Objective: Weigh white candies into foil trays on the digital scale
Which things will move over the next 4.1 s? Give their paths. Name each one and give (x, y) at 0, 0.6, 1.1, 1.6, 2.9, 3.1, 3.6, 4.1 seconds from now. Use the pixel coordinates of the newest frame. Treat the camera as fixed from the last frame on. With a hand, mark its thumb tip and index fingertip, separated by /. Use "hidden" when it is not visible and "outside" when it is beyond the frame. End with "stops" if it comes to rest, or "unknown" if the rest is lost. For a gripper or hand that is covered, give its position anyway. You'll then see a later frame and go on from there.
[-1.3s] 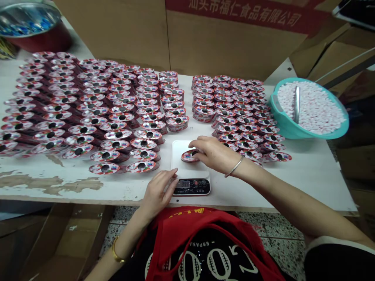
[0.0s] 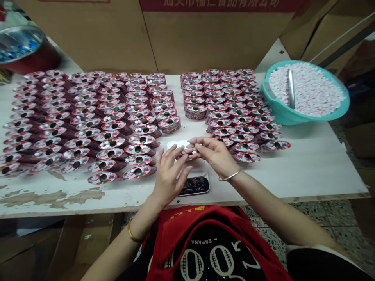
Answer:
oval red foil tray: (190, 151) (190, 151) (190, 151) (190, 151) (190, 151) (190, 151) (192, 147) (195, 117)
oval red foil tray: (169, 123) (169, 123) (169, 123) (169, 123) (169, 123) (169, 123) (169, 123) (169, 114)
left hand: (188, 167)/(189, 155) (190, 167)/(191, 154) (173, 167)/(173, 154) (165, 166)/(166, 156) (165, 172)/(167, 163) (166, 171)/(168, 161) (189, 151)/(192, 140) (186, 121)/(185, 114)
right hand: (193, 143)/(190, 142) (214, 127)/(206, 129) unknown

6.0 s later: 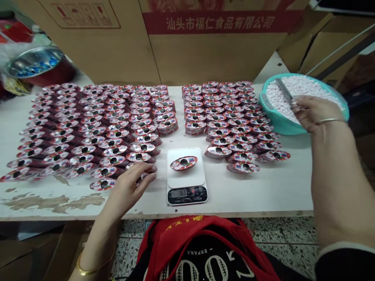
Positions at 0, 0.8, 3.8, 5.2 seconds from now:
left hand: (155, 175)/(156, 168) (159, 186)/(161, 178) (157, 174)/(158, 162) (165, 181)/(167, 171)

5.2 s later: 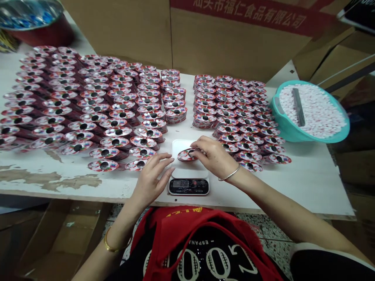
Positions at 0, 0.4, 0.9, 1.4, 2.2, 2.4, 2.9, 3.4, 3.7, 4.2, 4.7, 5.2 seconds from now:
oval red foil tray: (190, 155) (190, 155) (193, 154) (201, 126) stops
oval red foil tray: (176, 112) (176, 112) (176, 112) (176, 112) (191, 155) stops
left hand: (172, 169)/(176, 159) (170, 167)/(173, 158) (194, 160)/(197, 143) (201, 125)/(201, 118) (193, 159)/(196, 154) (188, 160)/(192, 146) (157, 168)/(158, 159) (159, 171)/(160, 163) (159, 171)/(161, 164) (164, 170)/(166, 161) (167, 166)/(169, 158) (166, 173)/(167, 166)
right hand: (193, 150)/(190, 150) (215, 141)/(211, 140) (215, 168)/(212, 172) (214, 170)/(210, 178) (222, 173)/(215, 170) (219, 171)/(214, 170) (202, 152)/(196, 153) (194, 154)/(188, 155) (198, 148)/(194, 145) (302, 121)/(304, 113) (310, 110)/(312, 108) (197, 153)/(196, 155)

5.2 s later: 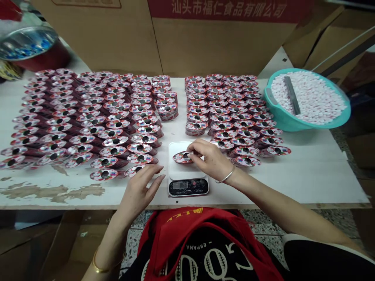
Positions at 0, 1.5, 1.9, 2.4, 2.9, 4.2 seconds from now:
oval red foil tray: (185, 158) (185, 158) (188, 157) (193, 137) (198, 132) (196, 131)
oval red foil tray: (168, 108) (168, 108) (168, 108) (168, 108) (168, 108) (176, 153)
left hand: (162, 176)/(163, 169) (179, 159)/(179, 143) (182, 155)/(183, 143) (195, 142)/(198, 131) (201, 135)/(202, 126) (179, 153)/(175, 151)
right hand: (190, 154)/(189, 156) (220, 174)/(221, 175) (220, 175)/(219, 175) (220, 173)/(218, 174) (220, 172)/(217, 174) (200, 170)/(198, 167)

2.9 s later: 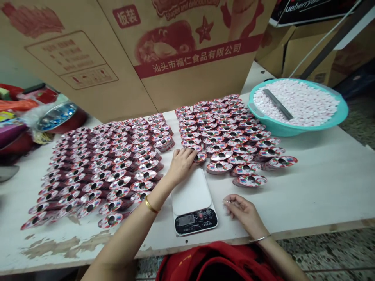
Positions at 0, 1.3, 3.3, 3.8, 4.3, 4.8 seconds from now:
oval red foil tray: (163, 141) (176, 187) (177, 191) stops
left hand: (198, 162)/(198, 153) (178, 187)/(174, 186) (150, 213)/(150, 200) (150, 222)/(150, 209) (147, 229)/(146, 217) (148, 224)/(148, 213)
right hand: (224, 200)/(225, 201) (204, 201)/(202, 196) unknown

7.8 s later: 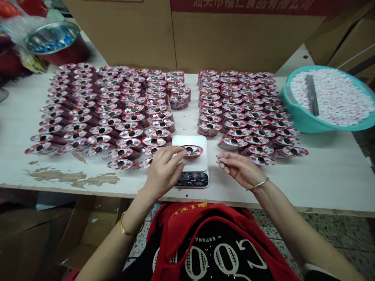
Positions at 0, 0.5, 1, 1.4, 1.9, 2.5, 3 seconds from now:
oval red foil tray: (190, 151) (191, 151) (189, 151) (189, 151) (189, 151) (229, 150) (227, 150)
left hand: (184, 163)/(188, 153) (195, 162)/(201, 152) (167, 156)/(169, 147) (150, 162)/(152, 155) (180, 163)/(180, 146) (229, 155)/(231, 146) (179, 97)/(179, 100)
right hand: (221, 159)/(218, 156) (216, 163)/(212, 160) (208, 155)/(204, 153) (194, 147)/(190, 146) (212, 150)/(207, 147) (223, 171)/(215, 177) (221, 173)/(212, 174)

